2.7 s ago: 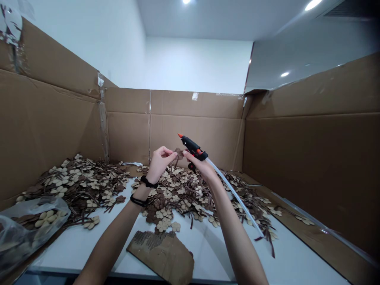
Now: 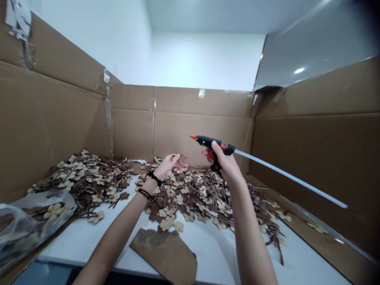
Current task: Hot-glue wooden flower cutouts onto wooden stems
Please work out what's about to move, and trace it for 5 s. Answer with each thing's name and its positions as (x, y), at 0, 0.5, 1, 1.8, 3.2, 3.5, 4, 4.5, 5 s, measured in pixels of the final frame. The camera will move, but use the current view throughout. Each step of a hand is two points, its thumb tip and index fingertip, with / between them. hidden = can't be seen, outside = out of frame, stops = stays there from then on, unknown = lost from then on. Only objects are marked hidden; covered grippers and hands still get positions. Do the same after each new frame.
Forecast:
black hot glue gun: (213, 146) (203, 151) (203, 151) (203, 150) (212, 143) (215, 142) (207, 143) (205, 144) (203, 144)
wooden stem with flower head: (182, 160) (178, 150) (178, 149) (178, 149) (190, 151) (192, 149) (187, 150) (186, 154) (185, 154)
wooden flower cutout: hidden hidden hidden hidden hidden hidden (177, 148) (183, 154) (184, 153)
left hand: (181, 154)/(183, 159) (178, 146)/(181, 151) (178, 145)/(183, 150) (177, 146)/(181, 150) (179, 186)/(175, 187) (178, 183)/(175, 184) (177, 149)/(171, 154) (187, 156)/(180, 160) (186, 154)/(179, 159)
right hand: (213, 141)/(205, 154) (205, 144)/(200, 164) (206, 143)/(203, 164) (205, 142)/(204, 162) (198, 150)/(204, 148) (199, 148)/(205, 147) (194, 149)/(198, 149) (192, 151)/(196, 150) (191, 151)/(195, 152)

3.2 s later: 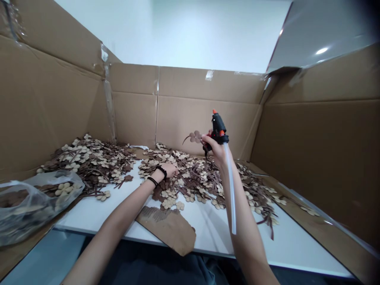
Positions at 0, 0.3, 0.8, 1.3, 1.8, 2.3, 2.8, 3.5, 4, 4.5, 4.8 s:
black hot glue gun: (218, 128) (222, 127) (213, 128) (211, 129) (209, 129) (207, 130) (203, 132) (202, 131) (231, 126) (231, 124) (226, 125)
wooden stem with flower head: (195, 137) (197, 135) (191, 136) (191, 139) (189, 139) (189, 141) (187, 140) (186, 141) (100, 115) hidden hidden
wooden flower cutout: hidden hidden (181, 133) (187, 139) (189, 138) (189, 140) (187, 139) (186, 140) (102, 115) hidden hidden
left hand: (181, 171)/(177, 172) (180, 169)/(177, 169) (181, 134)/(175, 139) (191, 141)/(184, 146) (191, 139)/(183, 144) (190, 140)/(185, 140) (192, 140)/(187, 144) (189, 142)/(189, 144) (124, 125)/(131, 131) (190, 186)/(191, 182) (191, 183)/(191, 184)
right hand: (203, 136)/(209, 134) (204, 134)/(210, 133) (199, 134)/(203, 135) (196, 136)/(200, 135) (196, 136)/(199, 138) (193, 138)/(198, 140) (190, 140)/(195, 139) (190, 138)/(194, 139) (215, 130)/(220, 132) (215, 130)/(219, 130) (211, 131)/(214, 131)

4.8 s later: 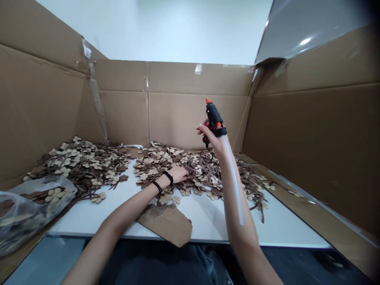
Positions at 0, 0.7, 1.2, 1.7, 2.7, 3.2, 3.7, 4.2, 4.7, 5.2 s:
black hot glue gun: (214, 118) (201, 128) (200, 132) (199, 131) (198, 125) (202, 123) (202, 122) (198, 124) (196, 125) (194, 124)
wooden stem with flower head: hidden (174, 135) (175, 132) (174, 132) (179, 138) (181, 136) (182, 135) (181, 136) (178, 136) (177, 134)
wooden flower cutout: hidden hidden hidden hidden hidden hidden (176, 155) (178, 134) stops
left hand: (186, 177)/(186, 178) (173, 133)/(172, 127) (172, 128)/(174, 133) (172, 127)/(174, 132) (171, 128)/(175, 134) (173, 167)/(172, 165) (175, 151)/(174, 155) (175, 133)/(176, 133) (173, 134)/(173, 136) (171, 130)/(170, 132)
right hand: (200, 125)/(203, 125) (203, 121)/(196, 137) (204, 123)/(197, 143) (202, 122)/(199, 140) (185, 135)/(190, 132) (188, 134)/(194, 130) (187, 132)/(194, 131) (186, 134)/(190, 132) (183, 134)/(188, 132) (181, 134)/(186, 132)

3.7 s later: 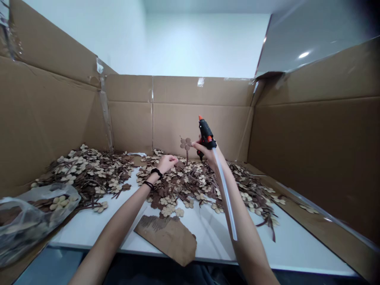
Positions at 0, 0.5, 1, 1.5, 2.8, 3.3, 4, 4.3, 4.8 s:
black hot glue gun: (206, 133) (202, 135) (200, 136) (197, 135) (222, 131) (219, 131) (200, 142) stops
wooden stem with flower head: (186, 145) (185, 146) (182, 146) (181, 144) (122, 124) hidden hidden hidden hidden
wooden flower cutout: (179, 165) (182, 144) (182, 145) (181, 143) (123, 123) hidden hidden hidden hidden
left hand: (178, 160)/(178, 165) (179, 143)/(180, 143) (177, 144)/(177, 146) (175, 140)/(174, 142) (129, 139)/(131, 142) unknown
right hand: (191, 143)/(198, 142) (190, 144)/(194, 142) (187, 144)/(192, 142) (185, 144)/(190, 142) (206, 136)/(212, 135) (205, 133)/(207, 137) (205, 136)/(198, 154) (204, 135)/(199, 156) (203, 135)/(202, 155)

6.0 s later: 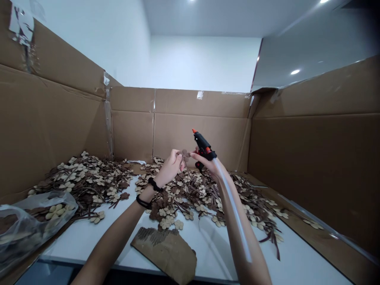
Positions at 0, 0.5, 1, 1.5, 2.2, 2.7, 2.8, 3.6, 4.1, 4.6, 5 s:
black hot glue gun: (202, 144) (210, 144) (207, 144) (205, 143) (201, 144) (200, 144) (198, 145) (197, 145) (215, 143) (219, 140) (208, 143)
wooden stem with flower head: (185, 157) (190, 154) (188, 154) (189, 153) (186, 154) (183, 152) (182, 152) (177, 158) (110, 143) hidden hidden
wooden flower cutout: hidden hidden hidden (182, 153) (184, 153) (182, 151) (182, 151) (177, 157) (108, 145) hidden hidden
left hand: (181, 153)/(183, 157) (180, 167)/(181, 169) (180, 192)/(176, 190) (180, 152)/(175, 154) (185, 153)/(179, 158) (180, 151)/(175, 154) (180, 152)/(176, 154) (176, 157)/(174, 160) (141, 148)/(149, 149) (189, 179)/(188, 180) (182, 159)/(183, 158)
right hand: (192, 153)/(195, 153) (197, 152)/(201, 149) (195, 151)/(199, 150) (194, 151)/(198, 151) (189, 152)/(194, 151) (188, 151)/(191, 152) (186, 152)/(190, 151) (190, 153)/(192, 151) (204, 149)/(208, 149) (208, 142)/(212, 141) (198, 147)/(196, 142)

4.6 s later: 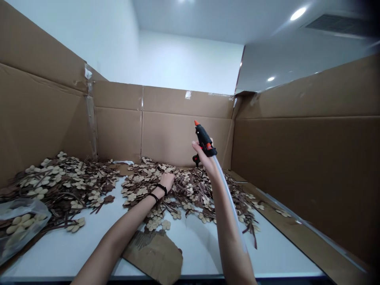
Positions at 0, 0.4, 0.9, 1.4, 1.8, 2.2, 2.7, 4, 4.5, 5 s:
black hot glue gun: (204, 139) (194, 143) (185, 146) (182, 149) (185, 148) (185, 150) (186, 150) (188, 146) (192, 144) (192, 143)
wooden stem with flower head: hidden (172, 159) (174, 156) (174, 159) (163, 147) (164, 148) (164, 149) (172, 156) (175, 154) (176, 152)
left hand: (177, 179)/(176, 180) (169, 159)/(171, 158) (174, 158)/(175, 155) (174, 160)/(175, 162) (163, 148)/(165, 149) (164, 148)/(166, 151) (165, 148)/(167, 151) (172, 159)/(172, 163) unknown
right hand: (193, 142)/(198, 141) (184, 147)/(182, 141) (176, 152)/(177, 146) (174, 153)/(175, 150) (185, 147)/(182, 155) (186, 146)/(183, 157) (187, 146)/(187, 157) (178, 154)/(181, 153) (181, 153)/(185, 151) (183, 151)/(187, 150)

